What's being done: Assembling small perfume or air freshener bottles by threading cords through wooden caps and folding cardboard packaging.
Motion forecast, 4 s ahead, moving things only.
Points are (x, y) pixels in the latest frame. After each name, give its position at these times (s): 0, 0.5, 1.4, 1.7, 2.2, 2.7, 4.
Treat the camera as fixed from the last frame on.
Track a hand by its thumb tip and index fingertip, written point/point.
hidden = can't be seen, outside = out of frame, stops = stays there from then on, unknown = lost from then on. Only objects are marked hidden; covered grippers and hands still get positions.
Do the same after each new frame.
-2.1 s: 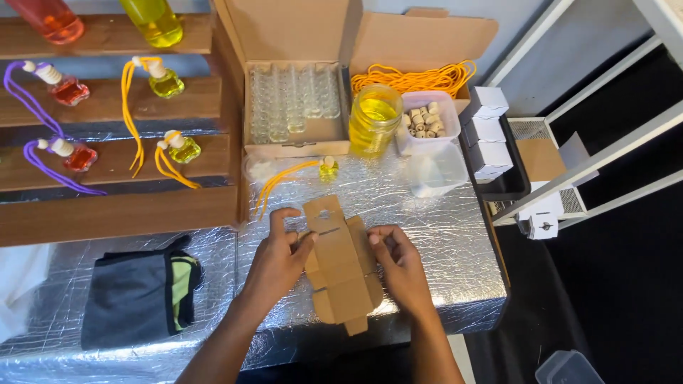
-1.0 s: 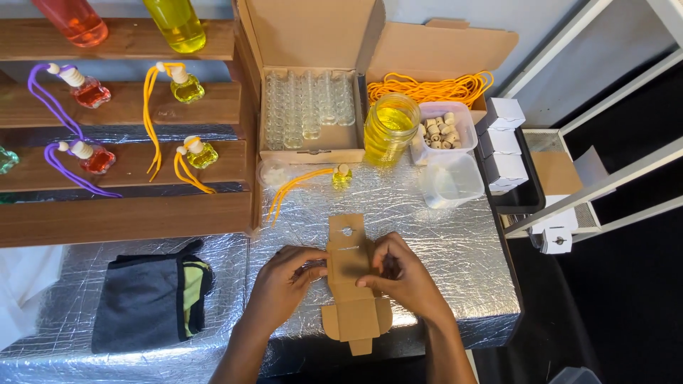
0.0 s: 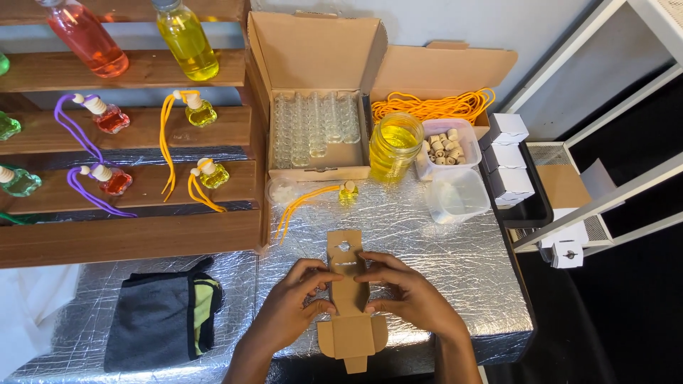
left hand: (335, 309)/(342, 280) (335, 299)/(339, 267) (338, 295)/(329, 255) stops
right hand: (367, 310)/(355, 283) (363, 300)/(358, 264) (367, 299)/(365, 254) stops

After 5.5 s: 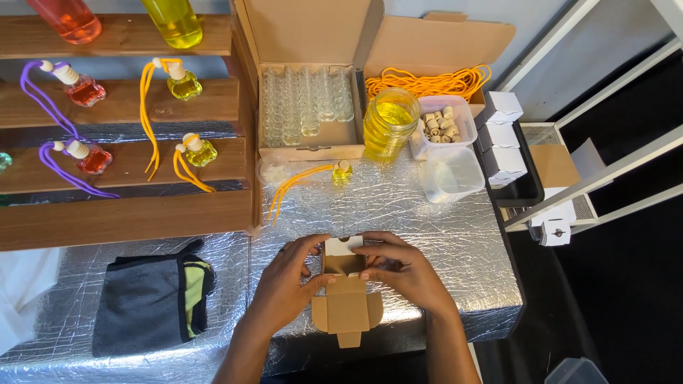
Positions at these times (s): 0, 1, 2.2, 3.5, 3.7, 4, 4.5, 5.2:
small brown cardboard box: (345, 279) (342, 282) (365, 293) (363, 245) (364, 238) (357, 241) (353, 257) (347, 262)
left hand: (332, 277)/(326, 236) (329, 277)/(326, 237) (343, 303)/(340, 245) (343, 296)/(333, 253) (334, 279)/(333, 252) (339, 288)/(333, 266) (346, 311)/(325, 266) (348, 318)/(337, 258)
right hand: (362, 275)/(353, 251) (357, 277)/(342, 252) (363, 277)/(347, 270) (360, 290)/(354, 287) (370, 285)/(360, 276) (371, 282)/(360, 265) (364, 299)/(367, 246) (355, 317)/(361, 260)

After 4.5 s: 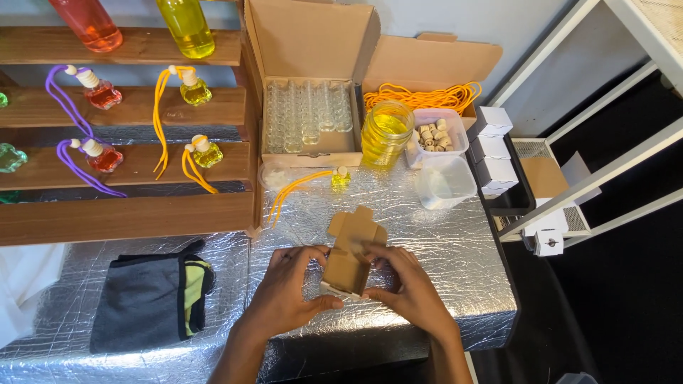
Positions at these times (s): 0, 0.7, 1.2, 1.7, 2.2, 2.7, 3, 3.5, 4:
small brown cardboard box: (351, 256) (345, 261) (345, 260) (346, 257) (349, 253) (351, 247) (350, 247) (350, 259) (350, 270)
left hand: (343, 307)/(324, 266) (345, 316)/(335, 258) (340, 308)/(338, 259) (335, 302)/(330, 250) (337, 300)/(335, 254) (336, 286)/(329, 247) (337, 291)/(330, 246) (335, 302)/(327, 257) (337, 297)/(321, 235)
right hand: (362, 297)/(364, 246) (353, 315)/(359, 259) (354, 308)/(362, 258) (357, 306)/(360, 255) (363, 303)/(364, 257) (362, 292)/(368, 248) (365, 295)/(366, 251) (365, 304)/(366, 259) (366, 298)/(391, 251)

